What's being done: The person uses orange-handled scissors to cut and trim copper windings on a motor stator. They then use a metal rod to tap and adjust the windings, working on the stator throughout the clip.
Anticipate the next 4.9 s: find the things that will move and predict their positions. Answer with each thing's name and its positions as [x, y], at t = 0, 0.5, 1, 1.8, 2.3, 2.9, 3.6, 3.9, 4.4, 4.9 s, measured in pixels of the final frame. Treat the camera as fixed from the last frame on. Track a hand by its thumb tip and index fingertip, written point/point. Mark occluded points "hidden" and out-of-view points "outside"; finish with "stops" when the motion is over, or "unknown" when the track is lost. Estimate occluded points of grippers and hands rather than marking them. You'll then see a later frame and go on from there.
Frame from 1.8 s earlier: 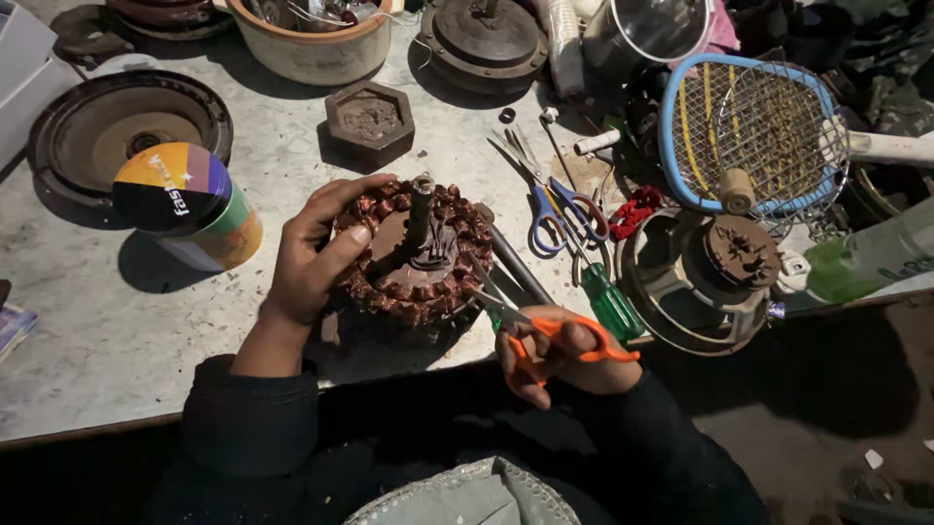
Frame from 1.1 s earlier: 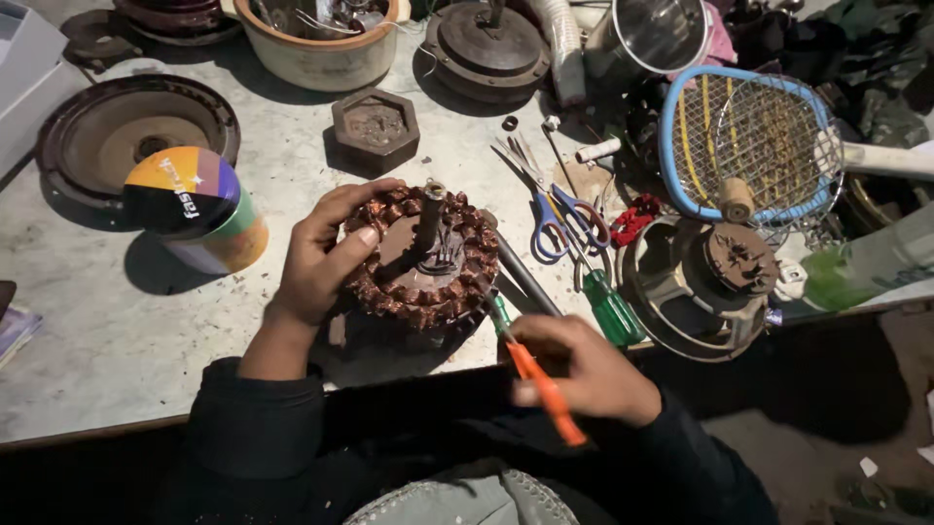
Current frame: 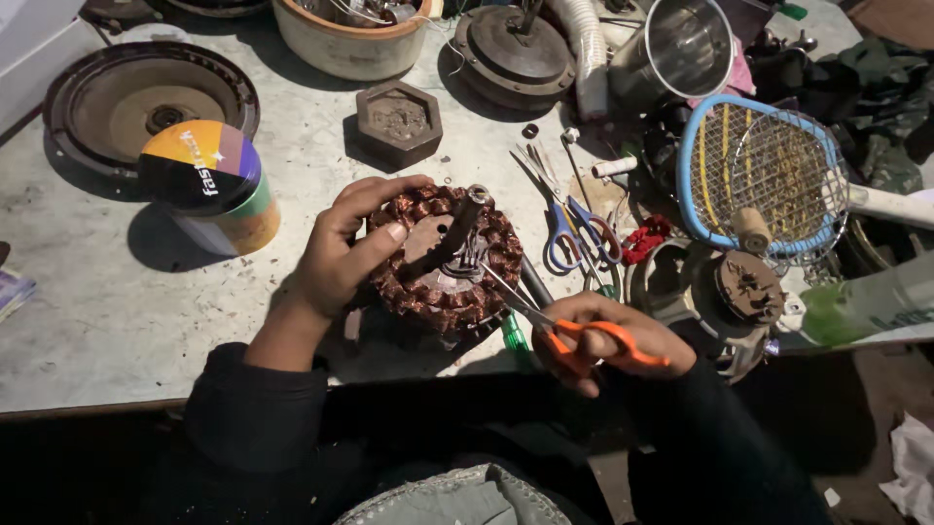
orange-handled scissors: [562, 330] [532, 369] [480, 386] [463, 405] [557, 388] [569, 357] [497, 375] [546, 386] [572, 358] [547, 352]
left hand: [398, 235]/[418, 185] [398, 237]/[427, 191] [376, 207]/[413, 164] [382, 216]/[416, 177] [382, 223]/[418, 173] [384, 227]/[413, 176] [392, 231]/[422, 184] stops
right hand: [596, 344]/[557, 359] [529, 409]/[516, 349] [469, 423]/[461, 365] [453, 442]/[470, 384] [609, 428]/[531, 407] [615, 365]/[560, 389] [479, 407]/[509, 355] [543, 430]/[529, 374] [609, 367]/[557, 389] [560, 377]/[537, 373]

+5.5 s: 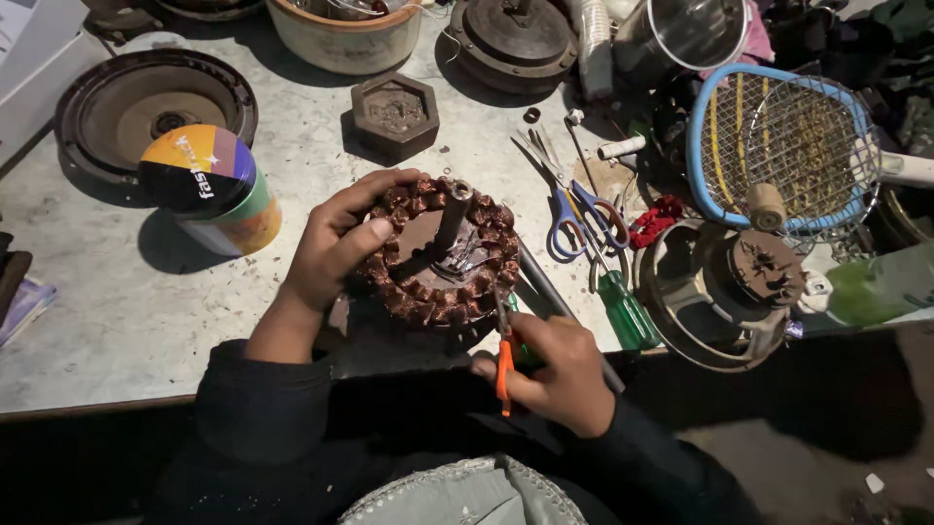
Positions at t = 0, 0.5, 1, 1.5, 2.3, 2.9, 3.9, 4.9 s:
orange-handled scissors: [505, 354] [557, 372] [539, 370] [514, 380] [489, 359] [546, 364] [560, 365] [575, 355]
motor stator with copper windings: [441, 254] [434, 248] [435, 237] [436, 238] [438, 233] [438, 230] [435, 254] [436, 253]
left hand: [380, 230]/[414, 182] [383, 203]/[414, 152] [401, 178]/[442, 157] [370, 155]/[436, 164] [379, 159]/[435, 161] [400, 236]/[419, 144] [395, 267]/[428, 138] [393, 268]/[429, 145]
right hand: [478, 373]/[505, 325] [577, 406]/[526, 387] [585, 401]/[513, 391] [514, 423]/[505, 391] [464, 384]/[500, 343] [541, 414]/[515, 350] [586, 392]/[540, 380] [651, 349]/[553, 395]

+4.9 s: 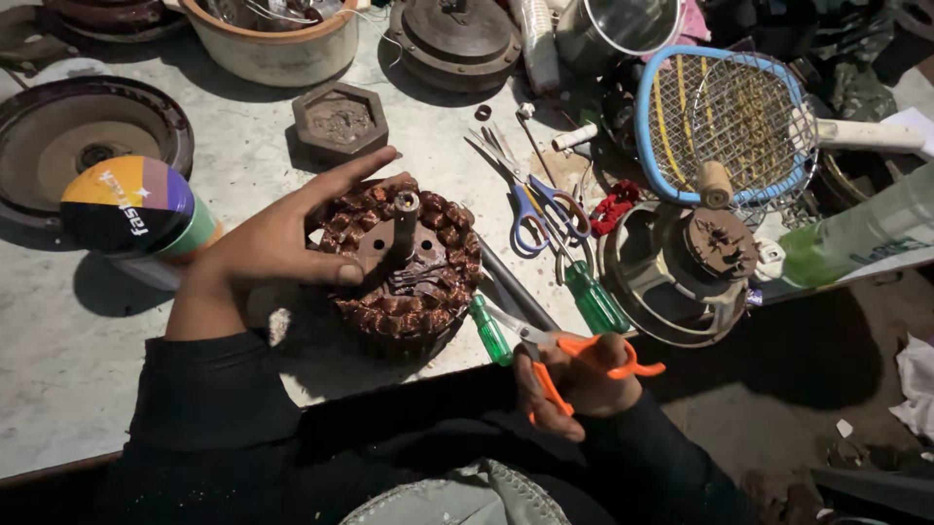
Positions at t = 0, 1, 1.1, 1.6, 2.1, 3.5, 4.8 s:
orange-handled scissors: [552, 351] [490, 354] [486, 356] [514, 364] [524, 350] [519, 403] [514, 414]
motor stator with copper windings: [401, 262] [403, 261] [406, 262] [407, 264] [407, 258] [380, 259] [414, 266]
left hand: [357, 283]/[384, 152] [365, 284]/[391, 160] [367, 280]/[390, 159] [368, 279]/[389, 154] [367, 273]/[390, 154] [371, 248]/[368, 141] [396, 236]/[417, 188]
right hand: [624, 338]/[533, 393] [477, 400]/[478, 351] [469, 399]/[477, 336] [525, 420]/[495, 362] [571, 369]/[507, 380] [500, 442]/[524, 363] [559, 435]/[479, 394]

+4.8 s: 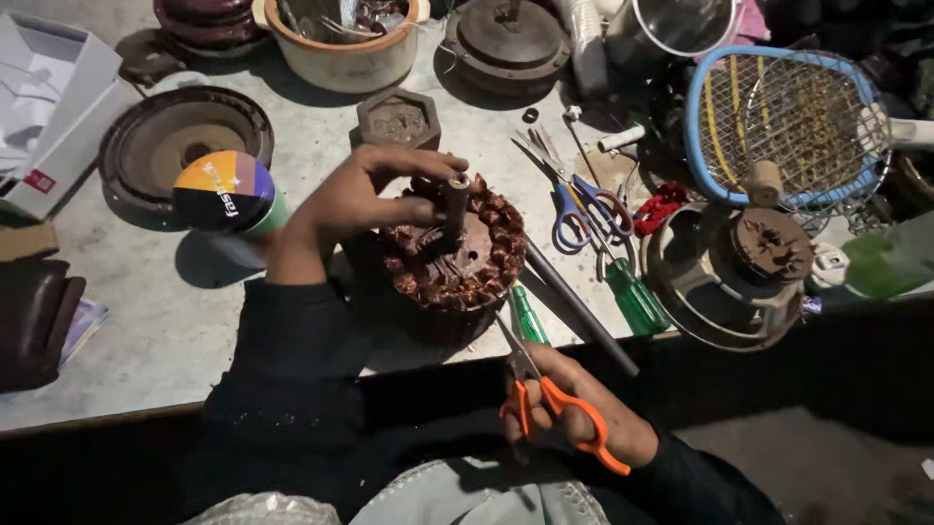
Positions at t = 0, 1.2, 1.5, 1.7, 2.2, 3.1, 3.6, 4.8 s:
orange-handled scissors: [537, 389] [485, 381] [492, 368] [517, 373] [531, 351] [491, 373] [509, 376] [528, 377]
left hand: [436, 220]/[457, 177] [447, 217]/[459, 205] [452, 222]/[465, 208] [451, 224]/[465, 207] [448, 217]/[463, 200] [442, 220]/[454, 205] [449, 219]/[462, 203] [461, 221]/[481, 202]
right hand: [576, 406]/[506, 373] [456, 414]/[480, 353] [481, 411]/[479, 341] [541, 403]/[497, 371] [509, 369]/[520, 346] [466, 405]/[492, 337] [488, 420]/[509, 375] [504, 420]/[535, 383]

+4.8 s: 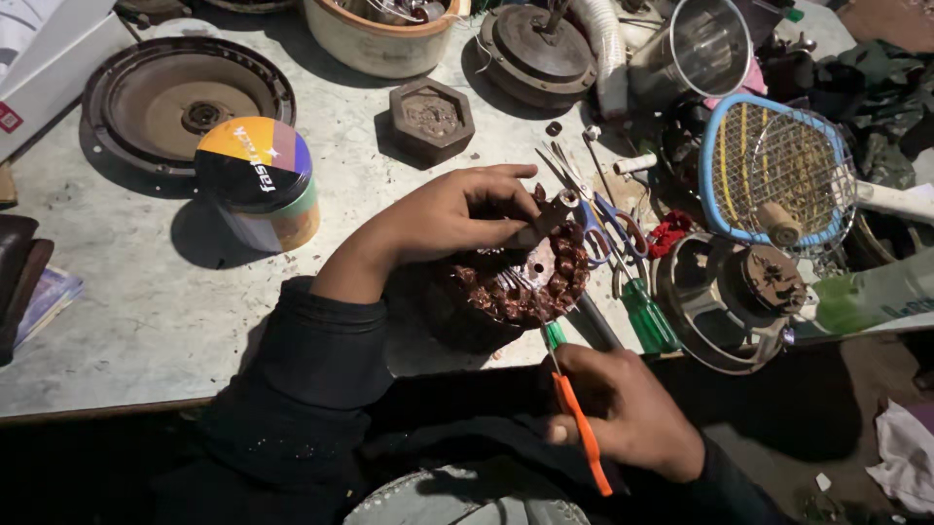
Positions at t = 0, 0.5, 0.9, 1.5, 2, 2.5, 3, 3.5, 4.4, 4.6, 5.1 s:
orange-handled scissors: [566, 394] [581, 374] [579, 381] [554, 381] [551, 387] [576, 412] [583, 380] [541, 385] [600, 381] [604, 381] [588, 367]
left hand: [515, 235]/[535, 219] [518, 236]/[533, 220] [515, 235]/[533, 220] [513, 237]/[530, 223] [511, 239]/[528, 224] [503, 238]/[518, 222] [498, 240]/[517, 224] [499, 242]/[514, 229] [489, 245]/[503, 227] [490, 244]/[503, 230] [501, 246]/[512, 235]
right hand: [550, 435]/[566, 400] [596, 413]/[568, 396] [572, 427]/[567, 379] [531, 413]/[535, 370] [562, 439]/[530, 390] [606, 432]/[557, 443] [653, 383]/[538, 417] [572, 426]/[499, 388] [647, 397]/[560, 398] [667, 395]/[562, 399] [629, 389]/[554, 383]

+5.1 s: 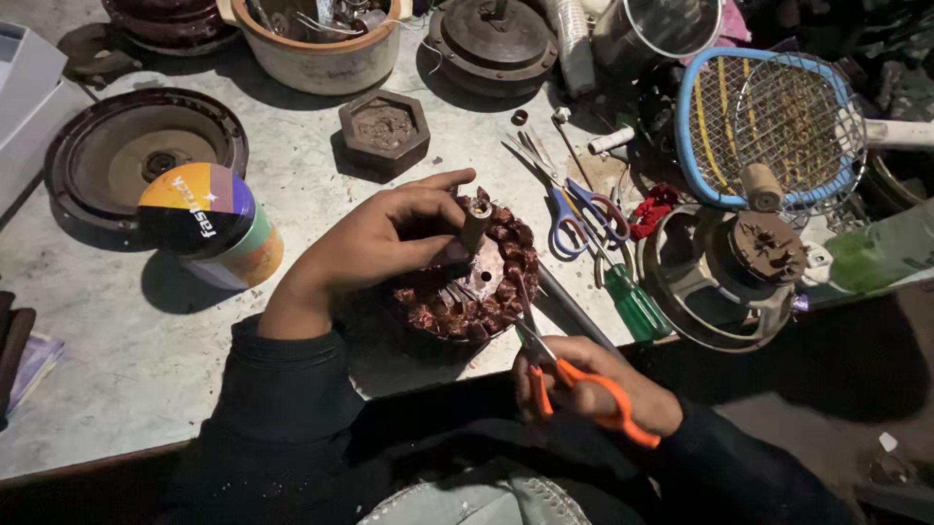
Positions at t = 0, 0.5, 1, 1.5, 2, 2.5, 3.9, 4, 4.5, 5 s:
orange-handled scissors: [553, 370] [539, 388] [588, 382] [580, 357] [547, 371] [572, 390] [582, 380] [581, 375] [578, 386] [609, 388]
right hand: [587, 395]/[527, 388] [512, 425]/[529, 360] [625, 408]/[571, 393] [604, 372]/[583, 390] [528, 419]/[548, 379] [575, 451]/[558, 399] [619, 397]/[554, 382] [613, 389]/[556, 370] [592, 419]/[560, 398] [659, 383]/[592, 413]

